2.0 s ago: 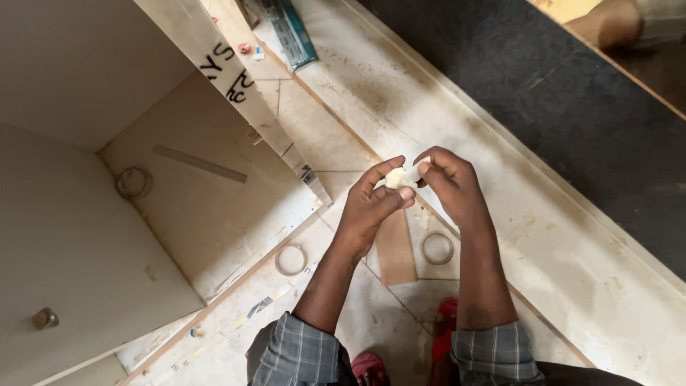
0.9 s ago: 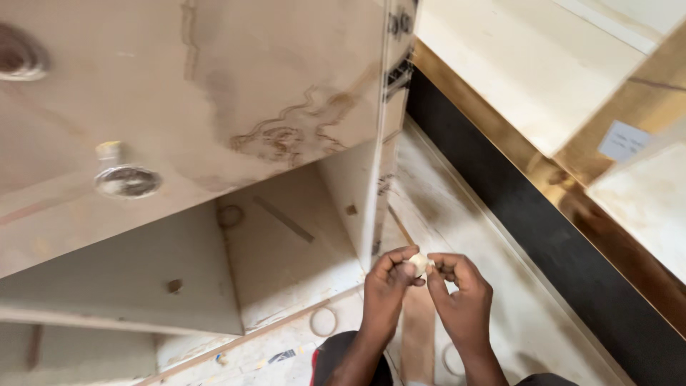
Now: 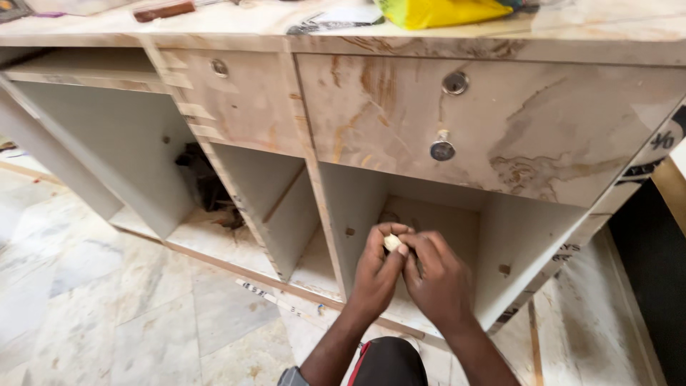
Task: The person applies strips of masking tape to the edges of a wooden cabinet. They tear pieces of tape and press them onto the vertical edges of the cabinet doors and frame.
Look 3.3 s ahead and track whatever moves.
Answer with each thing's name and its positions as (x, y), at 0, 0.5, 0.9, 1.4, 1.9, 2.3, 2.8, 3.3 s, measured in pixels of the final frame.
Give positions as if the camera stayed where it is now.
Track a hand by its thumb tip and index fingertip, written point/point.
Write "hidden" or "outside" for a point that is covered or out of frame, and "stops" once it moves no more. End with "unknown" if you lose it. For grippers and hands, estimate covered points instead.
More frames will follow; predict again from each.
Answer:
crumpled masking tape ball: (392, 243) (273, 138) hidden hidden hidden hidden hidden hidden
left hand: (401, 247)/(403, 231) (287, 120)/(281, 119) (278, 43)/(271, 21) (271, 37)/(272, 10) (287, 54)/(286, 20) (286, 64)/(284, 26) stops
right hand: (404, 253)/(405, 237) (329, 71)/(309, 19) (305, 54)/(313, 26) (318, 48)/(319, 22) (318, 55)/(338, 44) (323, 54)/(338, 51) (343, 45)/(348, 38) (322, 39)/(344, 44)

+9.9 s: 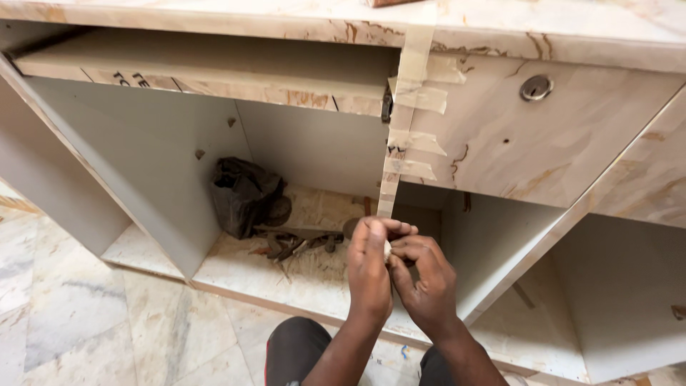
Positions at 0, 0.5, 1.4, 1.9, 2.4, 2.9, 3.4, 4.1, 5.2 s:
crumpled masking tape ball: (387, 250) (374, 240) hidden hidden hidden (386, 176) hidden hidden (400, 213)
long masking tape strip: (416, 48) (416, 48) (423, 30) (409, 49) (398, 67) (399, 116) (405, 218) stops
left hand: (376, 229)/(396, 228) (387, 245)/(389, 222) (419, 170)/(415, 143) (411, 174)/(417, 156) (409, 176)/(416, 157) (396, 181)/(394, 154) (382, 106)/(399, 35) (390, 122)/(404, 63) (407, 227)/(405, 190)
right hand: (391, 255)/(397, 249) (394, 253)/(388, 232) (442, 3)/(459, 3) (439, 12)/(449, 13) (435, 64)/(443, 70) (416, 155)/(423, 153) (414, 199)/(422, 193) (414, 208)/(421, 200) (416, 207)/(425, 191)

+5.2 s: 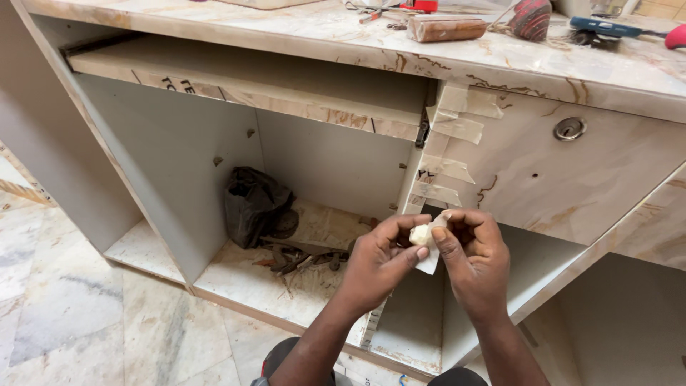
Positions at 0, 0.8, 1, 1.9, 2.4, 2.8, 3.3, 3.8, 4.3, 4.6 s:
crumpled masking tape ball: (421, 236) (450, 235) (446, 231) (463, 181) (463, 185) (461, 184) (470, 180) (475, 180) (483, 177) (480, 171)
long masking tape strip: (433, 247) (456, 264) hidden hidden hidden hidden hidden hidden hidden hidden
masking tape strip: (458, 128) (458, 128) (458, 128) (458, 128) (458, 128) (458, 128) (454, 123) (457, 124) (472, 173) (453, 222)
left hand: (427, 251)/(427, 214) (451, 254)/(453, 223) (448, 242)/(449, 229) (420, 96)/(413, 96) (422, 99)/(415, 95) (417, 98)/(408, 99) (432, 127)/(409, 118) (420, 132)/(408, 142) (438, 188)/(430, 194) (435, 202)/(423, 193)
right hand: (437, 232)/(446, 217) (472, 244)/(465, 215) (459, 252)/(455, 212) (472, 184)/(464, 170) (471, 186)/(464, 173) (470, 186)/(464, 172) (479, 183)/(475, 165) (483, 180)/(480, 162) (490, 180)/(490, 160) (506, 203)/(484, 151)

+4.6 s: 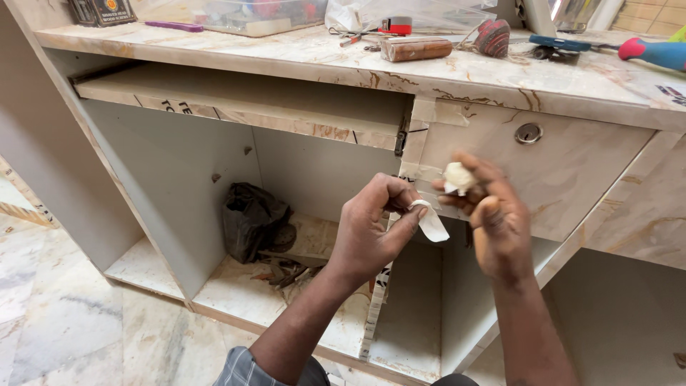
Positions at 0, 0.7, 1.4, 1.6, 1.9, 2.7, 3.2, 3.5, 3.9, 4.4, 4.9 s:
crumpled masking tape ball: (459, 178) (435, 207) (474, 188) (504, 186) (501, 202) (486, 191) (486, 193) (489, 189) (486, 191) (485, 188) (455, 191)
masking tape strip: (430, 222) (417, 185) hidden hidden hidden hidden hidden hidden hidden hidden hidden
masking tape strip: (442, 113) (442, 113) (442, 113) (453, 114) (471, 116) (423, 117) (400, 114) (399, 110) (400, 105) (394, 106) (352, 146)
left hand: (419, 208)/(407, 200) (421, 194)/(404, 170) (445, 191)/(448, 162) (445, 142)/(474, 111) (452, 135)/(466, 121) (440, 140)/(408, 128) (390, 115)/(377, 123) (378, 108)/(365, 116) (385, 103)/(373, 104) (368, 103)/(360, 105) (331, 148)/(323, 151)
right hand: (482, 206)/(463, 160) (431, 221)/(436, 189) (472, 201)/(475, 181) (513, 190)/(500, 170) (494, 208)/(496, 191) (479, 199)/(478, 184) (477, 202)/(477, 179) (479, 199)/(486, 172) (477, 201)/(485, 175) (476, 201)/(489, 174) (456, 208)/(461, 175)

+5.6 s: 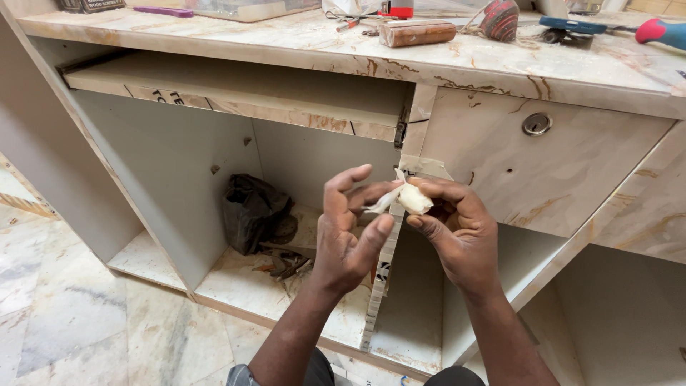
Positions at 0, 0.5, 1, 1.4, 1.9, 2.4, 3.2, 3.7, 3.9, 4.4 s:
crumpled masking tape ball: (414, 198) (402, 208) (406, 221) (405, 240) (411, 250) (476, 228) hidden hidden hidden hidden
masking tape strip: (385, 199) (371, 208) (382, 226) hidden hidden hidden hidden hidden hidden hidden
left hand: (393, 219)/(370, 173) (405, 231)/(391, 190) (401, 240)/(396, 203) (407, 255)/(407, 219) (405, 239)/(402, 208) (450, 201)/(444, 184) (447, 179)/(449, 168) (447, 184)/(441, 177) (445, 182)/(442, 179) (441, 179)/(436, 180)
right hand: (416, 219)/(425, 190) (409, 226)/(413, 198) (405, 234)/(414, 216) (404, 245)/(424, 218) (397, 261)/(408, 222) (484, 212)/(480, 212) (487, 205)/(475, 215) (484, 207)/(474, 217) stops

